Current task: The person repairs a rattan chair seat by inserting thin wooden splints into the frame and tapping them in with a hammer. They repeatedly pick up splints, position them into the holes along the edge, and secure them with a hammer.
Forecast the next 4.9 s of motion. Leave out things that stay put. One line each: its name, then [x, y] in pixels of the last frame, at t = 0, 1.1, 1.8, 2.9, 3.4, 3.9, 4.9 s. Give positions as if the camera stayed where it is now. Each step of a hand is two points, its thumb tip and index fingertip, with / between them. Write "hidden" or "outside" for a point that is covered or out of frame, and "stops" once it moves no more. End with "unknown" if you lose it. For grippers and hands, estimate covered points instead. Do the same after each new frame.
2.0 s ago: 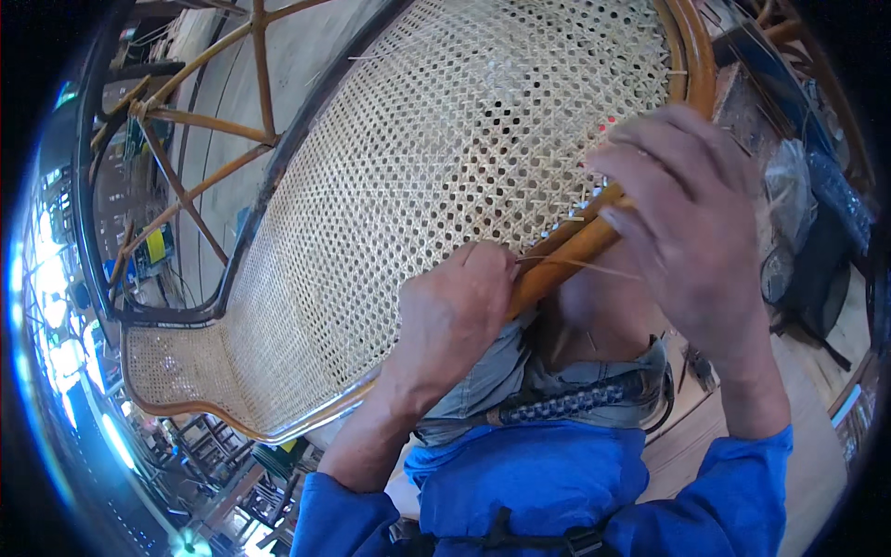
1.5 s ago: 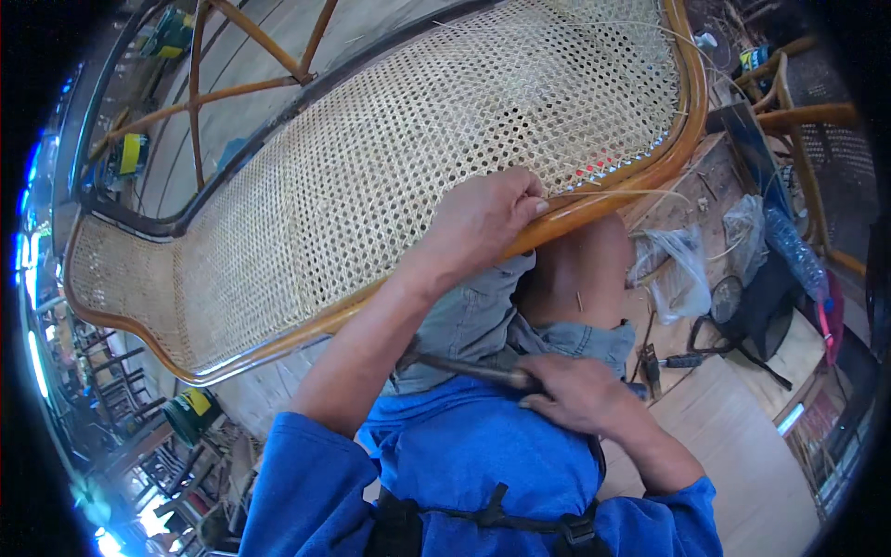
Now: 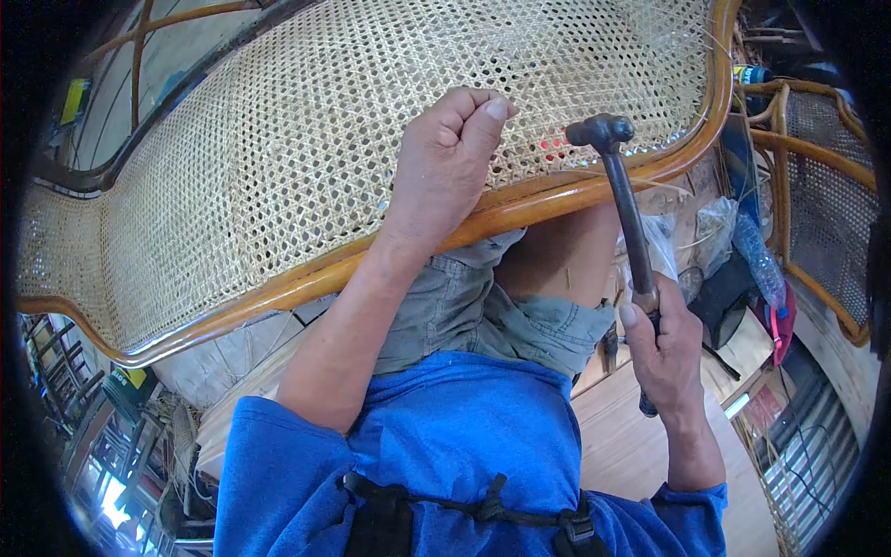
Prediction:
hammer with black grip: [636, 258] [480, 344] [480, 336] stops
thin wooden splint: hidden hidden [543, 249] [609, 162] hidden hidden hidden
left hand: [500, 105]/[511, 111] [348, 92]/[488, 114] [463, 152]/[594, 198] [589, 173]/[588, 159] [602, 148]/[593, 144] [603, 146]/[588, 145] [624, 156]/[614, 156]
right hand: [623, 311]/[637, 280] [531, 340]/[541, 320] [566, 246]/[572, 227] [627, 219]/[632, 205] [592, 172]/[590, 153] [589, 170]/[584, 152] [588, 157]/[588, 144]

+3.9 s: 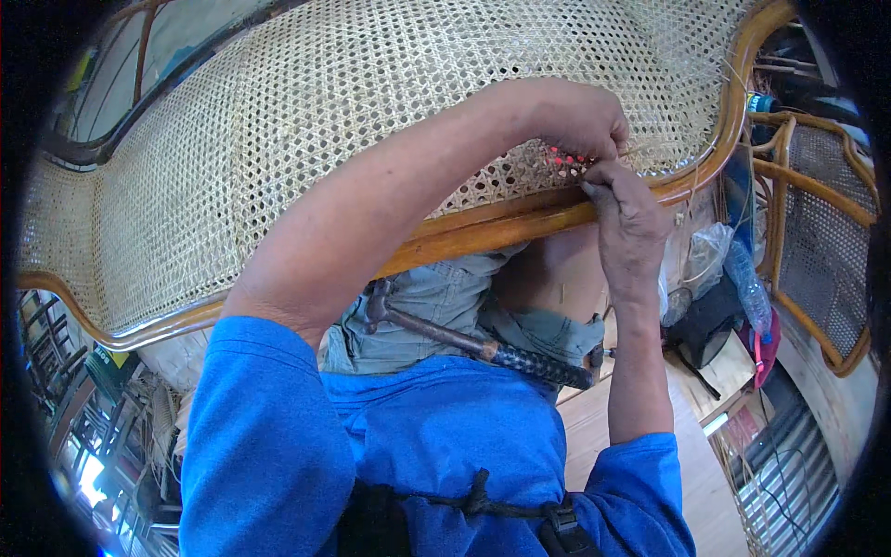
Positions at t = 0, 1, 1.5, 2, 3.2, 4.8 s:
hammer with black grip: [473, 345] [473, 345] [473, 345] [473, 345] [473, 345] [633, 282]
left hand: [612, 167]/[597, 164] [631, 177]/[620, 177] [634, 177]/[622, 176] [633, 177]/[621, 172] [637, 184]/[631, 180] [625, 180]/[628, 169]
right hand: [596, 190]/[594, 173] [597, 177]/[599, 165] [589, 187]/[583, 168] [599, 200]/[584, 181] [600, 203]/[585, 185] [620, 310]/[618, 311]

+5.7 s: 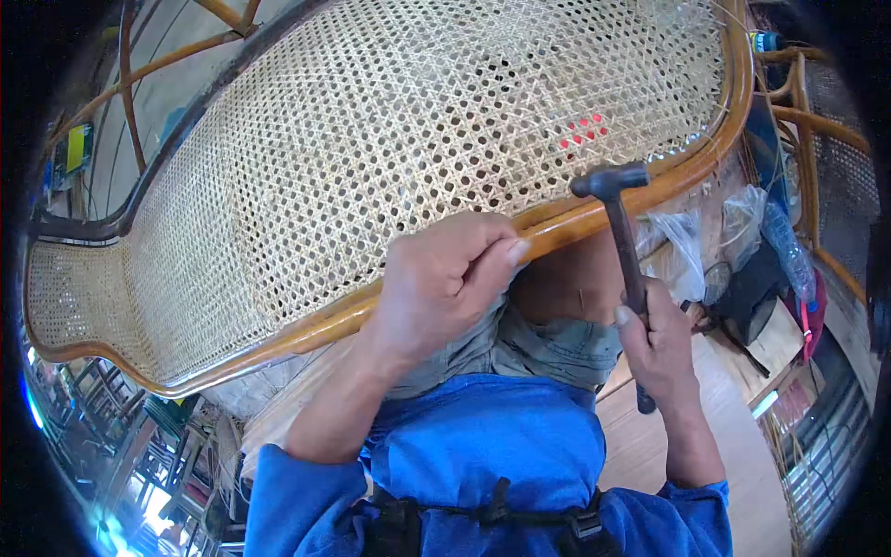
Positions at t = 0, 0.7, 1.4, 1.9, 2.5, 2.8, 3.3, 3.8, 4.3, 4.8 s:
hammer with black grip: [633, 281] [641, 288] [638, 282] [617, 290] [500, 362] [497, 373] stops
bunch of wooden splints: hidden hidden hidden hidden hidden [470, 314] [505, 337] hidden hidden hidden
thin wooden splint: hidden hidden hidden hidden hidden [487, 311] [517, 330] [561, 316] [614, 147] hidden
left hand: [518, 244]/[504, 240] [527, 274]/[513, 276] [524, 278]/[509, 277] [527, 277]/[509, 273] [237, 307]/[363, 290] [363, 250]/[514, 242] [417, 258]/[567, 280] [546, 300]/[545, 321] [631, 140]/[604, 129] [628, 144]/[618, 130]
right hand: [620, 312]/[630, 290] [623, 316]/[636, 293] [622, 311]/[633, 287] [606, 315]/[616, 292] [509, 386]/[511, 354] [580, 335]/[589, 319] [543, 327]/[542, 317] [566, 328]/[568, 317] [636, 213]/[638, 195] [602, 181]/[598, 167]

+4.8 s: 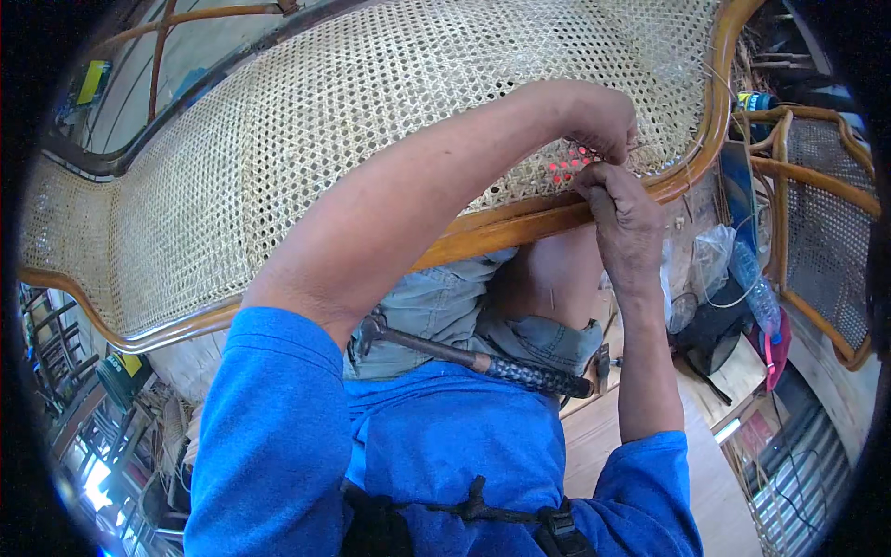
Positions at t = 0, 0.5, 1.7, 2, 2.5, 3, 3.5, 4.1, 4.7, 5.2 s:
hammer with black grip: [471, 359] [471, 359] [471, 359] [471, 359] [633, 319] [637, 283] [619, 291] [600, 298] [475, 346] [475, 346]
bunch of wooden splints: hidden hidden hidden hidden hidden hidden hidden hidden [482, 302] [506, 315]
thin wooden splint: hidden hidden hidden hidden hidden hidden hidden hidden [505, 290] [525, 311]
left hand: [613, 167]/[606, 156] [616, 167]/[602, 157] [632, 181]/[630, 179] [625, 174]/[620, 165] [626, 183]/[624, 172] [623, 180]/[621, 171] [582, 75]/[586, 80] [384, 293]/[416, 279] [403, 211]/[547, 251] [502, 245]/[566, 278]
right hand: [589, 191]/[586, 177] [587, 187]/[585, 174] [584, 197]/[576, 185] [555, 240]/[563, 215] [623, 337]/[626, 335] [630, 294]/[631, 300] [611, 294]/[622, 305] [588, 304]/[599, 306] [551, 319]/[556, 306] [545, 308]/[544, 297]

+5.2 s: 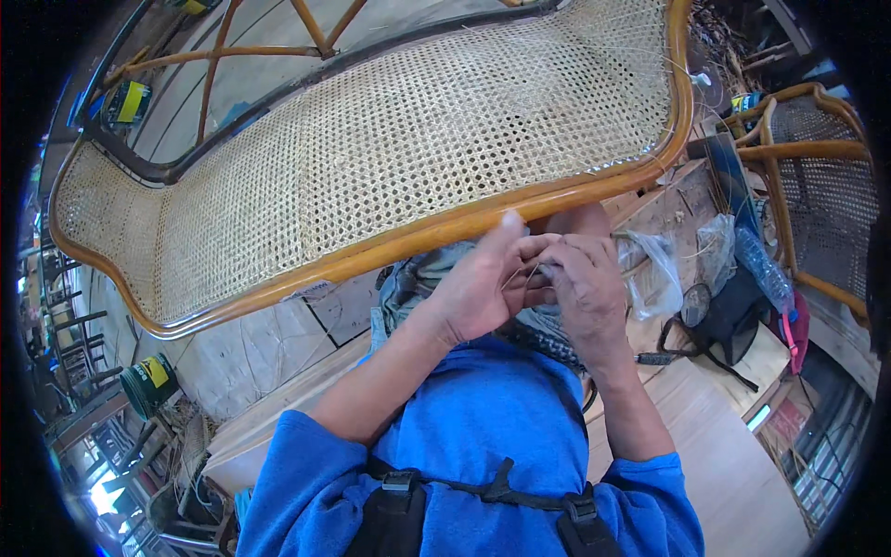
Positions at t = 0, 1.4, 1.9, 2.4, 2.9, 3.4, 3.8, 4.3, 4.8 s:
thin wooden splint: [536, 270] [587, 235] hidden hidden hidden hidden hidden hidden hidden
left hand: [511, 214]/[568, 244] [580, 243]/[580, 246] [607, 139]/[584, 146] [608, 162]/[599, 160] [610, 165]/[599, 161] [618, 169]/[607, 169] [622, 169]/[615, 167] [634, 173]/[628, 167] [581, 94]/[571, 109]
right hand: [553, 267]/[550, 255] [599, 232]/[597, 226] [616, 203]/[613, 199] [586, 174]/[585, 166] [580, 172]/[583, 155] [585, 182]/[581, 167] [589, 184]/[582, 171] [593, 187]/[584, 176] [595, 185]/[592, 165]

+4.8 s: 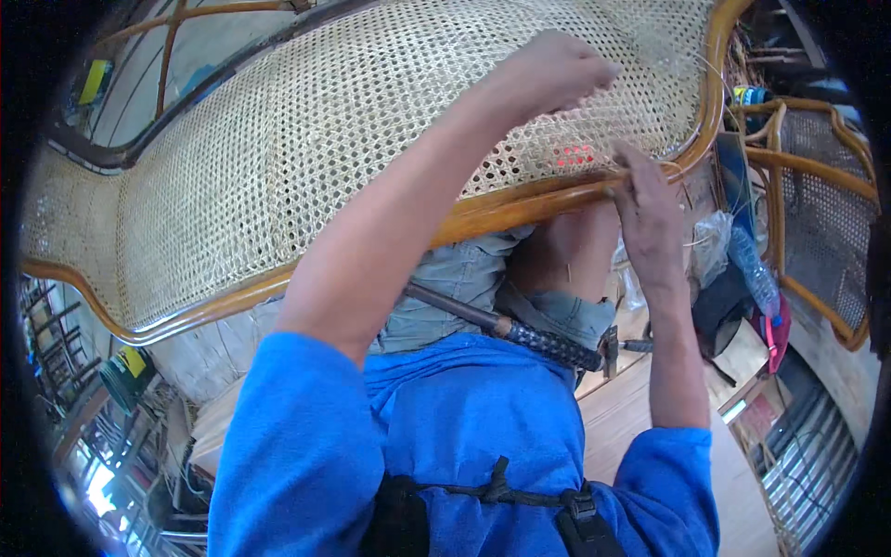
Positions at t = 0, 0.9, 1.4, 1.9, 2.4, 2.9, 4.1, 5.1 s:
hammer with black grip: [493, 323] [645, 347] [660, 267] [648, 267] [662, 261] [647, 264] [633, 255] [504, 339]
left hand: [617, 82]/[598, 94] [555, 249]/[552, 259] [553, 248]/[548, 276] [553, 254]/[551, 275] [549, 234]/[555, 273] [555, 253]/[552, 274] [553, 232]/[563, 253] [446, 182]/[571, 213]
right hand: [615, 184]/[614, 162] [633, 372]/[636, 361] [637, 296]/[651, 276] [636, 286]/[648, 275] [639, 284]/[652, 269] [628, 281]/[639, 271] [615, 268]/[626, 270] [561, 309]/[571, 287]

